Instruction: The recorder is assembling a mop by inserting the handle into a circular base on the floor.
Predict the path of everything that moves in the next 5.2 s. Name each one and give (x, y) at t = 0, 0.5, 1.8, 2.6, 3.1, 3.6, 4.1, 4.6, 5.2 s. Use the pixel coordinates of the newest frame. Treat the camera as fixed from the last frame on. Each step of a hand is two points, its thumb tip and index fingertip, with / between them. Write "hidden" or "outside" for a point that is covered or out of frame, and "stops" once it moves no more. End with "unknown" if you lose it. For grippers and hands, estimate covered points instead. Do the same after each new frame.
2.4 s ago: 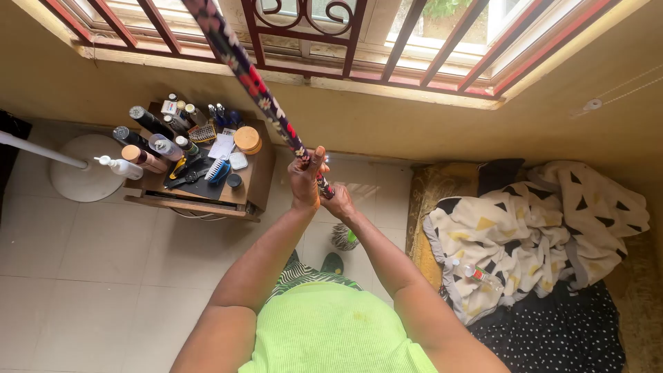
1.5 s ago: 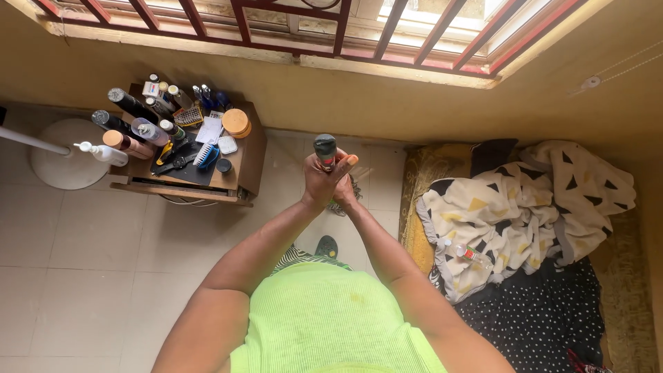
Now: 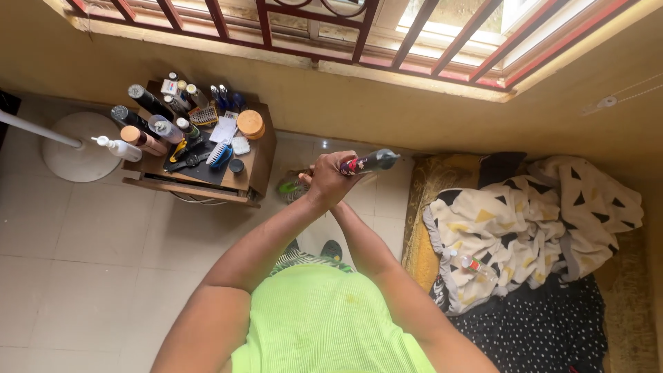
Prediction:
string mop with patterned handle: (329, 174) (338, 176) (322, 169) (333, 173) (328, 168) (343, 162) (352, 174) (323, 165) (343, 164)
left hand: (369, 171)/(352, 169) (350, 154)/(339, 168) (338, 150)/(328, 160) (341, 159)/(335, 162) (361, 165)/(354, 154) (363, 145)/(353, 152) (347, 142)/(343, 157) (344, 146)/(336, 151) (343, 137)/(334, 149)
right hand: (300, 175)/(312, 175) (330, 182)/(335, 177) (316, 175)/(322, 174) (323, 174)/(329, 177) (299, 169)/(307, 156) (336, 167)/(343, 166) (347, 182)/(350, 178) (307, 169)/(311, 162) (341, 172)/(344, 165)

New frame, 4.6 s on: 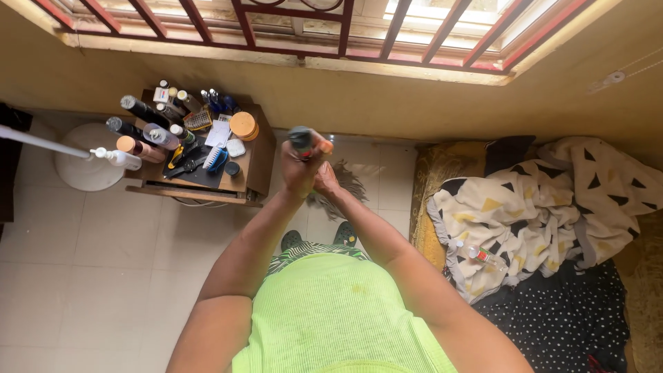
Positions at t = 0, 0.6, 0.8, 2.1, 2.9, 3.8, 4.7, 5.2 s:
string mop with patterned handle: (314, 166) (336, 164) (347, 171) (327, 178) (338, 200) (337, 198) (296, 200) (316, 194)
left hand: (329, 146)/(323, 152) (331, 137)/(323, 149) (339, 147)/(333, 160) (331, 149)/(326, 160) (376, 185)/(368, 181) (337, 180)/(331, 185) (299, 182)/(293, 193) (311, 175)/(303, 186)
right hand: (301, 171)/(305, 163) (337, 172)/(339, 165) (351, 178)/(354, 174) (318, 186)/(328, 181) (311, 197)/(312, 186) (336, 203)/(338, 198) (291, 195)/(296, 196) (313, 199)/(317, 190)

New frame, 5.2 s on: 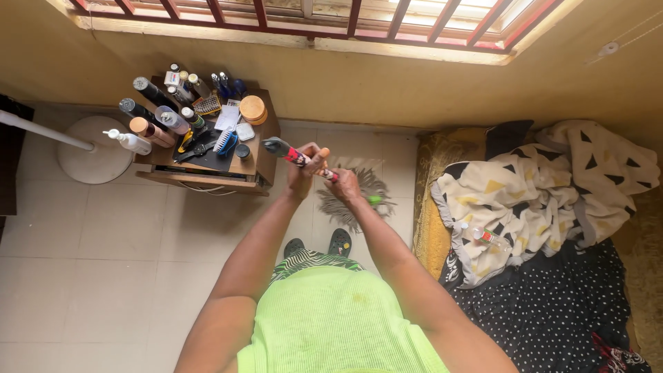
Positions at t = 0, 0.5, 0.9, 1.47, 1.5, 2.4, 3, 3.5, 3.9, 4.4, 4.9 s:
string mop with patterned handle: (328, 174) (335, 179) (309, 176) (310, 169) (312, 170) (333, 182) (317, 175) (344, 184) (339, 194) (328, 193) (310, 184)
left hand: (326, 151)/(318, 163) (326, 153)/(320, 167) (326, 156)/(318, 168) (327, 146)/(316, 160) (328, 145)/(317, 160) (346, 158)/(338, 173) (343, 160)/(326, 172) (343, 162)/(337, 170) (334, 169)/(330, 183) (352, 179)/(338, 183) (312, 154)/(307, 171)
right hand: (324, 181)/(327, 173) (334, 185)/(337, 179) (298, 163)/(299, 160) (306, 178)/(313, 178) (310, 178)/(318, 181) (322, 183)/(328, 182) (294, 181)/(300, 166) (342, 191)/(347, 186) (340, 202)/(342, 200) (310, 177)/(302, 174) (305, 192)/(311, 189)

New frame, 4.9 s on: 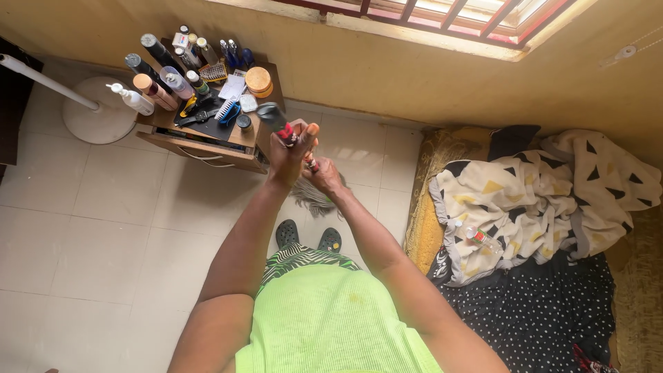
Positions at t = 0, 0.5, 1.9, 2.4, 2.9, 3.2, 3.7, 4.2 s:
string mop with patterned handle: (310, 162) (335, 180) (316, 169) (318, 178) (289, 176) (265, 174) (222, 168) (237, 180)
left hand: (315, 127)/(308, 145) (326, 154)/(318, 166) (313, 135)/(306, 147) (307, 144)/(303, 159) (299, 144)/(293, 160) (276, 152)/(267, 154) (211, 144)/(206, 154) (215, 159)/(214, 170)
right hand: (304, 172)/(310, 170) (340, 188)/(340, 183) (313, 177)/(316, 172) (318, 186)/(321, 183) (274, 166)/(275, 162) (257, 155)/(254, 165) (232, 177)/(238, 175) (252, 186)/(253, 180)

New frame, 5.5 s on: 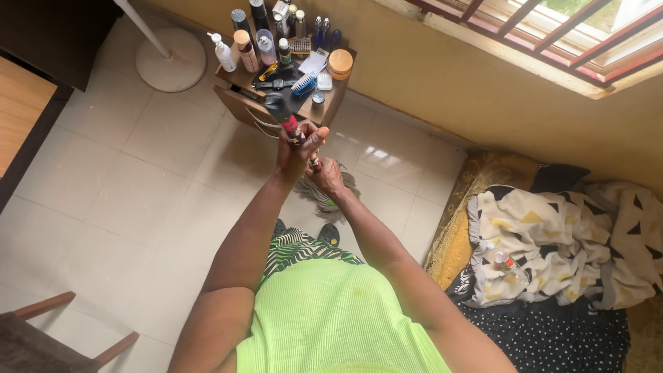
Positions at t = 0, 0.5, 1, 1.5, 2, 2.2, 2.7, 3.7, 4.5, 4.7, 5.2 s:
string mop with patterned handle: (313, 161) (289, 159) (228, 140) (240, 133) (271, 133) (280, 140) (216, 126) (200, 124) (198, 132) (193, 127) (189, 123)
left hand: (324, 130)/(318, 142) (277, 127)/(272, 141) (215, 115)/(211, 129) (235, 103)/(233, 117) (263, 93)/(260, 105) (270, 104)/(267, 116) (193, 82)/(191, 100) (182, 83)/(175, 96) (166, 81)/(163, 101) (176, 88)/(172, 105) (181, 91)/(178, 105)
right hand: (303, 168)/(314, 169) (294, 171)/(296, 163) (239, 144)/(241, 149) (246, 146)/(251, 148) (273, 145)/(280, 146) (284, 153)/(290, 152) (226, 139)/(234, 139) (213, 139)/(219, 137) (209, 144)/(214, 140) (200, 132)/(206, 136) (187, 123)/(193, 115)

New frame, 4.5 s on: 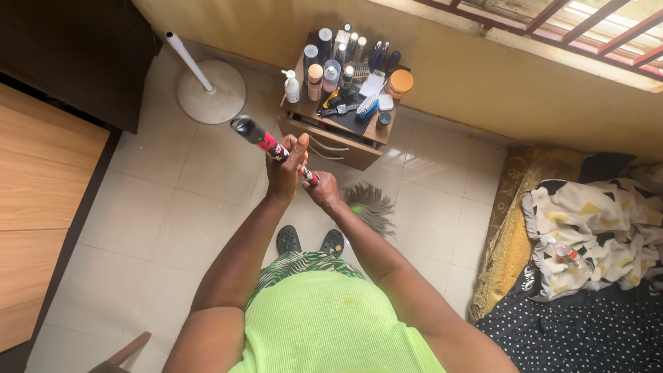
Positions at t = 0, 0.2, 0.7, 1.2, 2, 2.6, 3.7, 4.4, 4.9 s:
string mop with patterned handle: (308, 175) (308, 172) (308, 170) (300, 173) (239, 167) (271, 152) (258, 162) (206, 151) (205, 154)
left hand: (303, 137)/(297, 156) (328, 146)/(317, 161) (328, 147)/(321, 159) (290, 139)/(286, 152) (243, 142)/(240, 153) (280, 119)/(273, 137) (253, 135)/(242, 152) (191, 126)/(185, 136) (185, 124)/(181, 137)
right hand: (303, 182)/(305, 177) (297, 172)/(299, 175) (292, 166)/(292, 156) (304, 183)/(306, 178) (232, 152)/(239, 143) (271, 163)/(278, 166) (262, 165)/(266, 167) (217, 159)/(226, 161) (219, 161)/(223, 158)

